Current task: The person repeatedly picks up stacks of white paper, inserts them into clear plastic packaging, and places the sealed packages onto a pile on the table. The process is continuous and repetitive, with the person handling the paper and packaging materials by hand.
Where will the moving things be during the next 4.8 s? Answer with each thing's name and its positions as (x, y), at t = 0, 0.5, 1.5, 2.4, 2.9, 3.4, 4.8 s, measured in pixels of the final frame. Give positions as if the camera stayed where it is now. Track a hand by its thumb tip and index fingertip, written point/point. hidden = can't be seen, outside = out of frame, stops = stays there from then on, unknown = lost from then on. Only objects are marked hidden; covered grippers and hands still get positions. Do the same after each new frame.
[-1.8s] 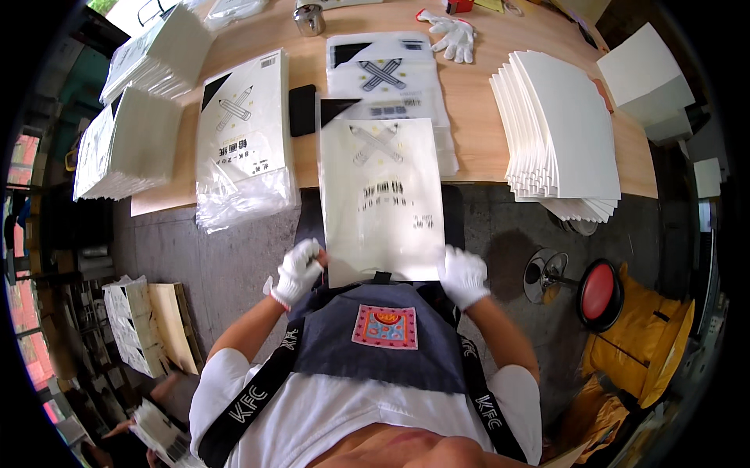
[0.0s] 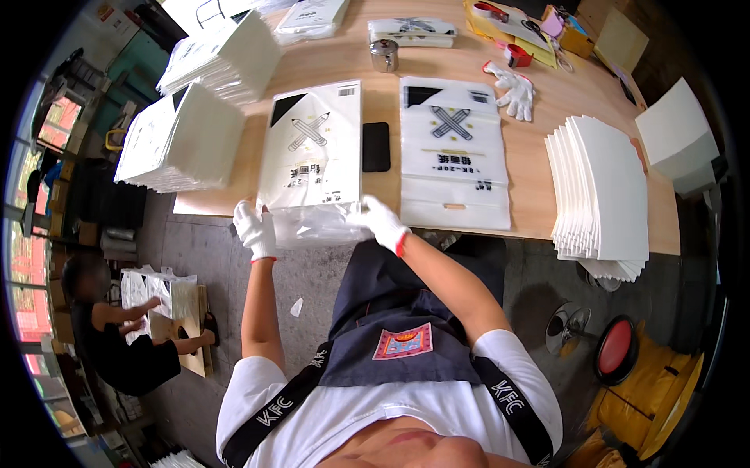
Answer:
clear printed plastic bag: (452, 152) (456, 151) (460, 149) (478, 170) (469, 172) (469, 172) (455, 169)
stack of white paper: (613, 187) (613, 187) (613, 187) (613, 187) (621, 197) (559, 235) (470, 240)
left hand: (259, 208)/(251, 203) (454, 203)/(453, 200) (454, 164)/(454, 168) (470, 173)/(478, 142) (557, 244)/(561, 238) (527, 255)/(527, 224) (463, 262)/(473, 262)
right hand: (348, 215)/(351, 205) (443, 267)/(435, 263) (475, 188)/(476, 191) (499, 240)/(502, 226) (605, 254)/(610, 245) (577, 282)/(575, 265) (505, 254)/(491, 244)

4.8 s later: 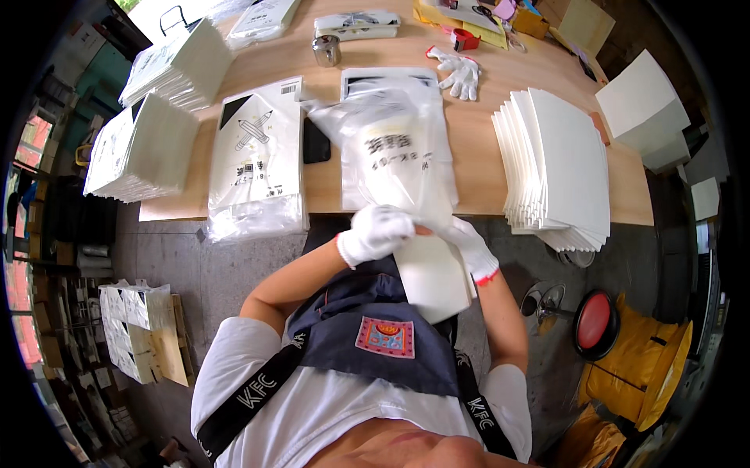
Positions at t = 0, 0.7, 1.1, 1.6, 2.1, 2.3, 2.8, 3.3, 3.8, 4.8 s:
clear printed plastic bag: (390, 152) (390, 156) (396, 148) (387, 228) (396, 188) (396, 188) (269, 144) (257, 155) stops
stack of white paper: (416, 222) (408, 209) (400, 206) (386, 228) (397, 174) (397, 174) (267, 127) (257, 143) stops
clear printed plastic bag: (390, 78) (390, 78) (390, 78) (390, 78) (390, 78) (390, 78) (390, 78) (390, 78) (396, 137) (399, 133)
left hand: (399, 240)/(408, 239) (414, 213)/(422, 207) (350, 203)/(346, 198) (332, 314)/(324, 313) (326, 276)/(323, 271) (329, 232)/(325, 229) (211, 190)/(217, 202) (212, 209)/(204, 206) (400, 189)/(396, 185) (419, 144)/(423, 139)
right hand: (447, 231)/(432, 223) (404, 246)/(423, 217) (449, 211)/(456, 205) (429, 330)/(432, 328) (436, 295)/(440, 299) (451, 246)/(446, 247) (322, 187)/(314, 195) (289, 217)/(288, 214) (356, 251)/(353, 252) (391, 158)/(398, 147)

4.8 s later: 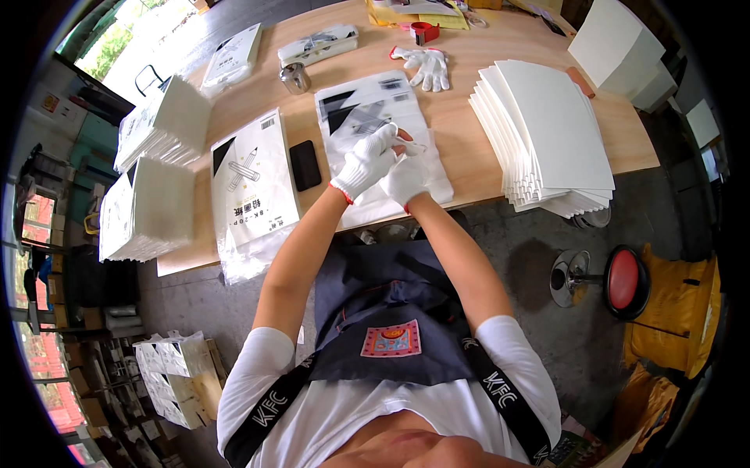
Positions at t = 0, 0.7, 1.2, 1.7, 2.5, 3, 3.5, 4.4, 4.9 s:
clear printed plastic bag: (381, 140) (393, 152) (393, 152) (393, 152) (392, 171) (384, 174) (386, 218) (393, 199) (246, 183)
stack of white paper: (558, 124) (564, 129) (516, 187) (509, 199) (420, 214) (405, 211) (390, 234) (391, 185) (241, 169)
left hand: (399, 147)/(402, 141) (446, 188)/(452, 170) (471, 181)/(475, 185) (472, 263)/(481, 219) (410, 258)/(421, 261) (408, 234)/(411, 233) (343, 284)/(339, 288) (347, 255)/(344, 254) (213, 241)/(213, 244)
right hand: (378, 167)/(384, 154) (544, 188)/(555, 176) (511, 244)/(521, 224) (494, 232)/(497, 220) (442, 219)/(437, 215) (423, 249)/(429, 227) (445, 283)/(455, 280) (455, 241)/(455, 239) (304, 213)/(304, 222)

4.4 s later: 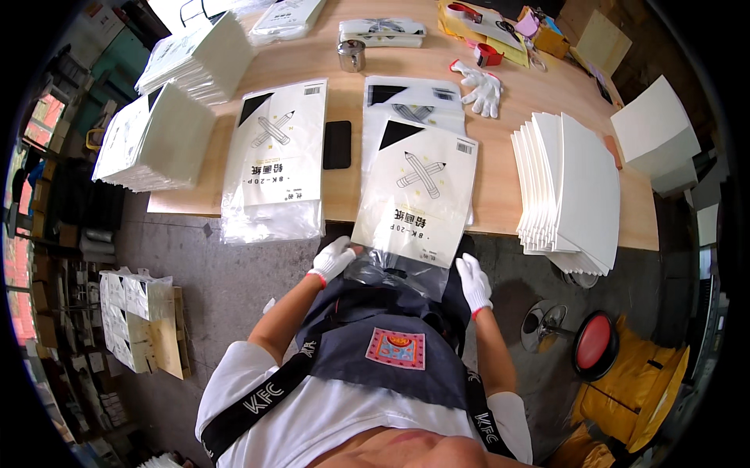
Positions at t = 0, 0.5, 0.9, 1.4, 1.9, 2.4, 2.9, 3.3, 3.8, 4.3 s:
clear printed plastic bag: (414, 206) (274, 143) (282, 159) (280, 153) stops
stack of white paper: (416, 192) (273, 128) (282, 145) stops
clear printed plastic bag: (412, 103) (412, 103) (412, 103) (412, 103) (423, 150) (419, 149) (424, 150) (440, 163) stops
stack of white paper: (589, 187) (589, 187) (589, 187) (589, 187) (589, 187) (589, 187) (589, 187) (586, 196) (569, 198) (511, 234)
left hand: (352, 246)/(348, 244) (223, 192)/(222, 196) (242, 204)/(235, 186) (262, 186)/(257, 164) (416, 195)/(411, 196) (415, 134)/(418, 135) (450, 191)/(464, 184) (444, 190)/(452, 157) (522, 225)/(524, 229) (491, 272)/(495, 226)
right hand: (460, 264)/(459, 262) (324, 192)/(320, 201) (319, 195)/(332, 197) (354, 260)/(362, 268) (395, 267)/(395, 277) (428, 186)/(432, 190) (426, 168)/(420, 158) (533, 234)/(543, 229) (549, 243)/(556, 246) (523, 265)/(526, 248)

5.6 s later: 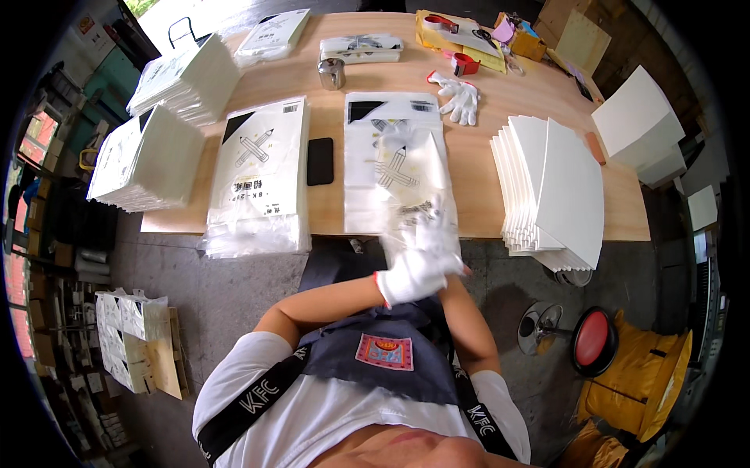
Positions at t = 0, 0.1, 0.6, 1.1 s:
clear printed plastic bag: (412, 187) (405, 192) (396, 215) (392, 240)
stack of white paper: (418, 216) (410, 219) (394, 241) (392, 244)
left hand: (438, 270)/(451, 268) (424, 260)/(434, 256) (340, 274)/(335, 273) (342, 312)/(337, 307)
right hand: (410, 236)/(414, 213) (406, 255)/(414, 231) (434, 292)/(444, 290) (426, 320)/(434, 323)

